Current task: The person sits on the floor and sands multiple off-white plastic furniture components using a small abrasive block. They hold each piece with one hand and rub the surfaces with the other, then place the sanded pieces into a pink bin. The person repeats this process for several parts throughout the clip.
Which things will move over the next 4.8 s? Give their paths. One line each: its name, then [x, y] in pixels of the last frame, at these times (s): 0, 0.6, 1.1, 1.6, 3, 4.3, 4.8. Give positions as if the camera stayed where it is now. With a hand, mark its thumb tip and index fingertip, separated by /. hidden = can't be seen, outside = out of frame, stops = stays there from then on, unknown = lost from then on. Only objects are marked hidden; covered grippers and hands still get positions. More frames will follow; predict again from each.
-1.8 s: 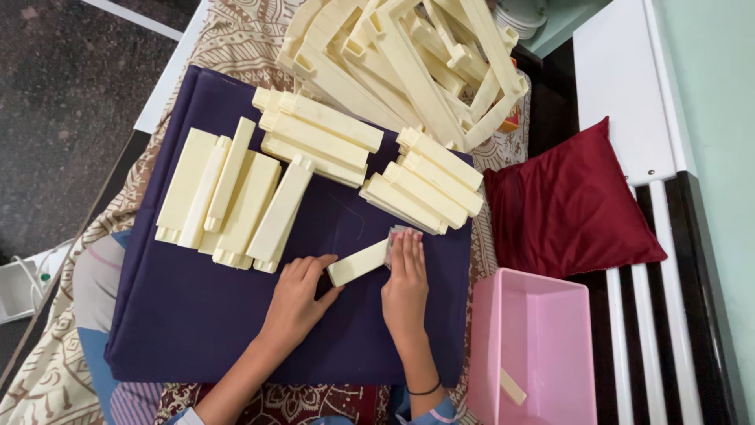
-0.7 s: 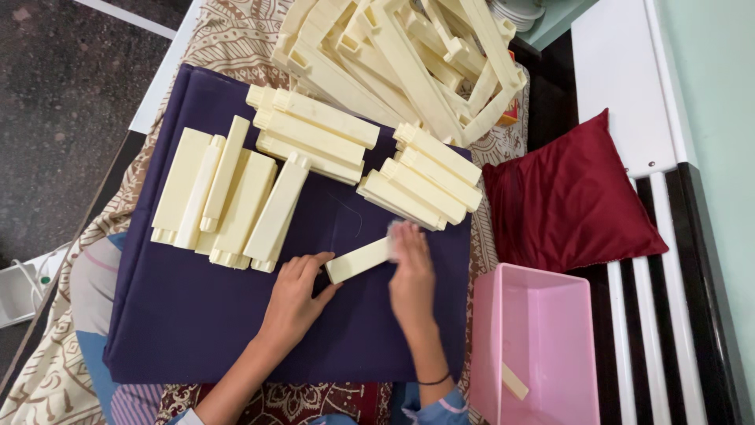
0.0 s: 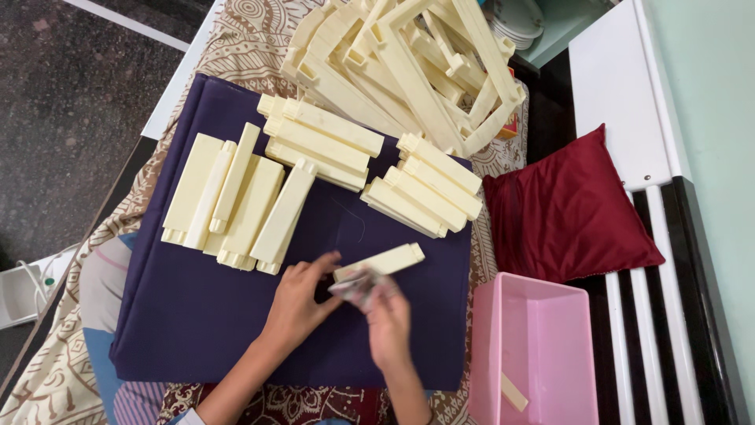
small pink and grey checked cloth pad: [357, 287] [405, 254] [340, 286] [411, 267] [367, 280] [408, 264] [337, 284]
left hand: [339, 297]/[335, 256] [339, 295]/[343, 276] [334, 298]/[334, 270] [338, 293]/[338, 276] [337, 295]/[339, 275] [337, 293]/[337, 275] [329, 294]/[331, 272]
right hand: [374, 284]/[360, 269] [414, 271]/[411, 242] [349, 292]/[344, 265] [415, 284]/[421, 248] [375, 297]/[376, 264] [411, 282]/[413, 251] [343, 301]/[334, 276]

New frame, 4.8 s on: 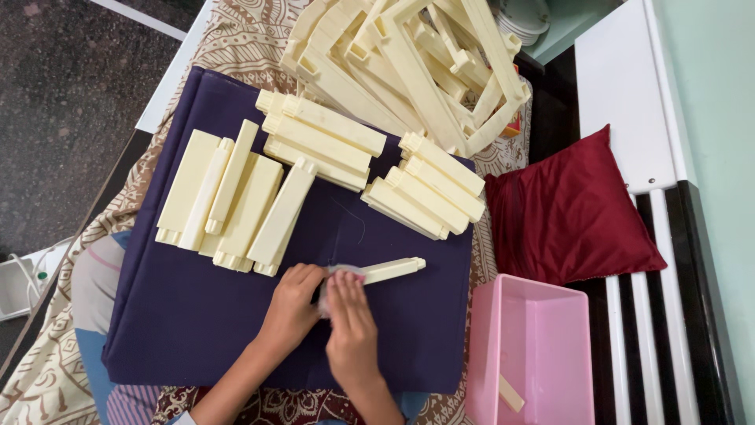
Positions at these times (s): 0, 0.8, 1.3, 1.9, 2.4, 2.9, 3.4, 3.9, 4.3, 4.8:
small pink and grey checked cloth pad: [336, 284] [395, 277] [394, 278] [347, 300] [413, 289] [441, 269] [371, 282] [394, 294] [408, 291] [374, 266]
right hand: [343, 302]/[334, 276] [410, 287]/[410, 257] [410, 288]/[410, 258] [360, 310]/[346, 286] [406, 294]/[415, 271] [440, 278]/[448, 254] [376, 288]/[383, 258] [394, 296]/[396, 278] [399, 291]/[406, 285] [380, 291]/[372, 264]

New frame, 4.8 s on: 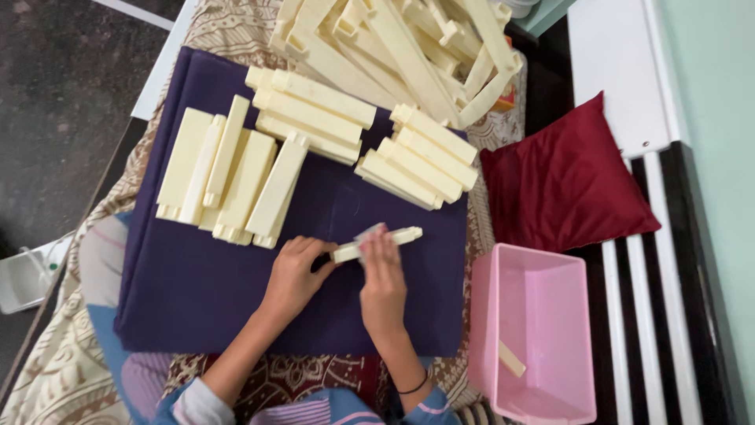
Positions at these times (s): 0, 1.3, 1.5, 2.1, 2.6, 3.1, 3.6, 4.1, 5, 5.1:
small pink and grey checked cloth pad: [370, 238] [375, 239] [382, 227] [406, 258] [339, 283] [448, 283] [528, 318] [416, 297] [380, 252] [357, 253]
off-white plastic rack leg: [376, 244] [365, 240] [365, 242] [371, 241] [375, 247] [450, 298] [506, 306] [506, 306] hidden hidden
off-white plastic rack leg: [277, 185] [277, 185] [277, 185] [277, 185] [277, 185] [277, 185] [279, 176] [373, 244] stops
left hand: [335, 266]/[334, 249] [336, 265]/[329, 241] [335, 265]/[326, 234] [340, 271]/[331, 244] [335, 275]/[337, 244] [446, 324]/[436, 285] [287, 197]/[269, 168] [368, 261]/[373, 235] [334, 264]/[327, 231] [326, 266]/[325, 224]
right hand: [377, 263]/[368, 237] [382, 254]/[372, 240] [394, 259]/[379, 226] [406, 253]/[407, 245] [359, 298]/[347, 271] [461, 304]/[472, 282] [531, 324]/[543, 309] [424, 301]/[427, 276] [363, 264]/[358, 231] [342, 268]/[337, 240]

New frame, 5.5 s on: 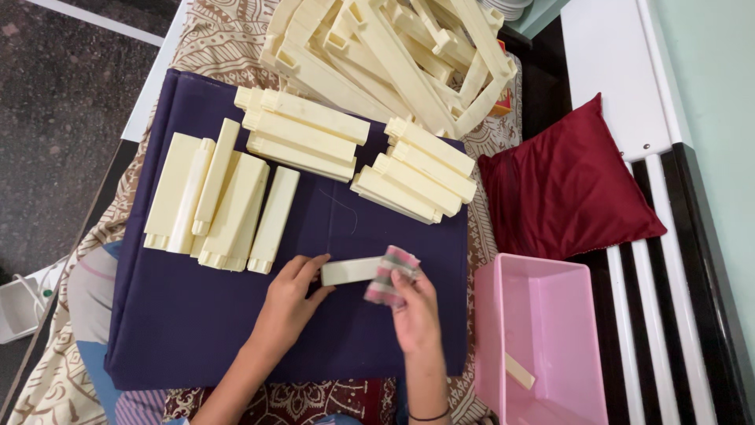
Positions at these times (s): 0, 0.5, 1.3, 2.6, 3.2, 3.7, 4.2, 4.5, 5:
small pink and grey checked cloth pad: [392, 276] [404, 260] [417, 259] [420, 248] [331, 287] [398, 260] [386, 275] [426, 258] [392, 268]
left hand: [331, 289]/[327, 255] [337, 289]/[328, 261] [335, 290]/[329, 258] [339, 291]/[335, 262] [325, 294]/[321, 236] [334, 290]/[329, 262] [334, 290]/[328, 249] [338, 291]/[331, 263] [331, 291]/[314, 232]
right hand: [394, 273]/[389, 255] [391, 274]/[389, 244] [422, 268]/[423, 241] [425, 264]/[428, 239] [342, 290]/[331, 272] [385, 276]/[382, 243] [400, 271]/[391, 252] [419, 270]/[420, 244] [401, 277]/[399, 251]

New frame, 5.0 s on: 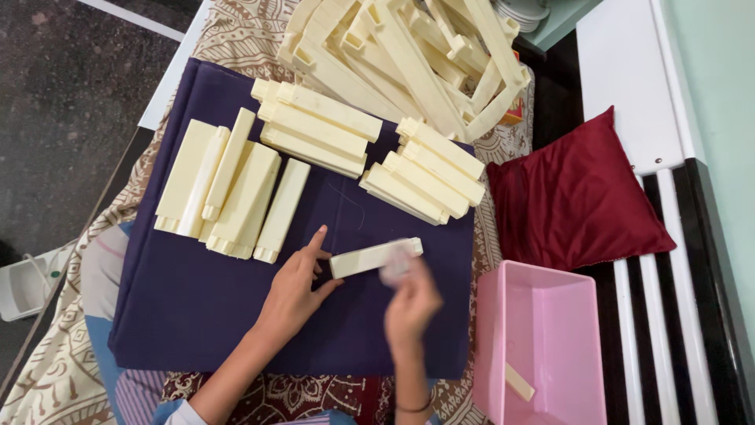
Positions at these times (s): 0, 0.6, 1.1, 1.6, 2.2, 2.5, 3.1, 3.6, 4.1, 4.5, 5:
small pink and grey checked cloth pad: [398, 267] [343, 281] [437, 262] [372, 271] [338, 292] [399, 281] [409, 264] [378, 262] [348, 290] [404, 247] [359, 280]
left hand: [336, 286]/[322, 226] [325, 286]/[323, 226] [347, 282]/[337, 266] [339, 290]/[336, 271] [336, 287]/[332, 252] [335, 272]/[331, 252] [347, 293]/[345, 266] [338, 292]/[338, 253] [327, 293]/[332, 240] [339, 289]/[337, 257] [334, 289]/[338, 248]
right hand: [406, 277]/[406, 250] [331, 291]/[323, 275] [440, 268]/[453, 246] [363, 282]/[358, 264] [344, 298]/[335, 277] [410, 278]/[408, 254] [419, 274]/[415, 247] [390, 283]/[380, 254] [338, 303]/[327, 273] [406, 268]/[407, 238] [349, 281]/[342, 256]

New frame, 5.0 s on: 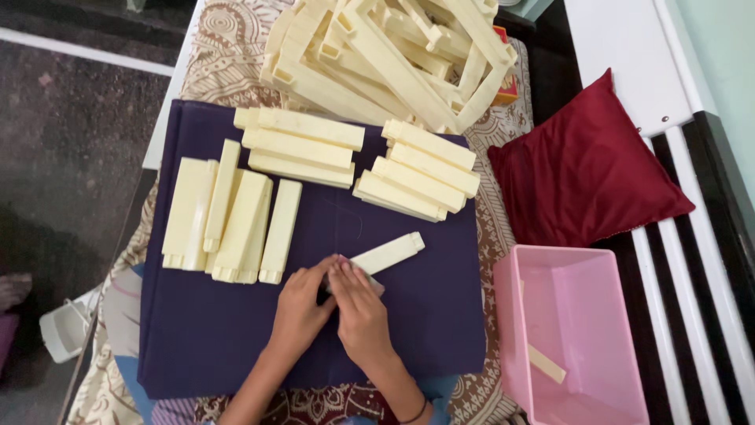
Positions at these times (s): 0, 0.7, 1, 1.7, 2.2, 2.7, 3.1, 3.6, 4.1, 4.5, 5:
small pink and grey checked cloth pad: [357, 281] [351, 278] [378, 257] [433, 267] [419, 273] [396, 249] [403, 248] [336, 293] [397, 248] [356, 271] [383, 258]
off-white plastic rack leg: [382, 256] [380, 256] [412, 243] [410, 243] [410, 243] [379, 262] [376, 262] [378, 258] stops
left hand: [335, 293]/[333, 253] [333, 293]/[329, 249] [334, 284]/[333, 255] [363, 275]/[355, 242] [383, 270]/[377, 234] [348, 290]/[338, 249] [347, 291]/[333, 245] [335, 289]/[325, 235] [351, 286]/[343, 270] [337, 291]/[338, 261] [344, 291]/[336, 258]
right hand: [348, 284]/[337, 261] [345, 293]/[330, 275] [383, 270]/[369, 249] [435, 266]/[429, 252] [416, 272]/[413, 258] [391, 262]/[388, 237] [412, 268]/[402, 235] [355, 297]/[345, 277] [411, 267]/[407, 237] [362, 287]/[352, 259] [396, 281]/[386, 254]

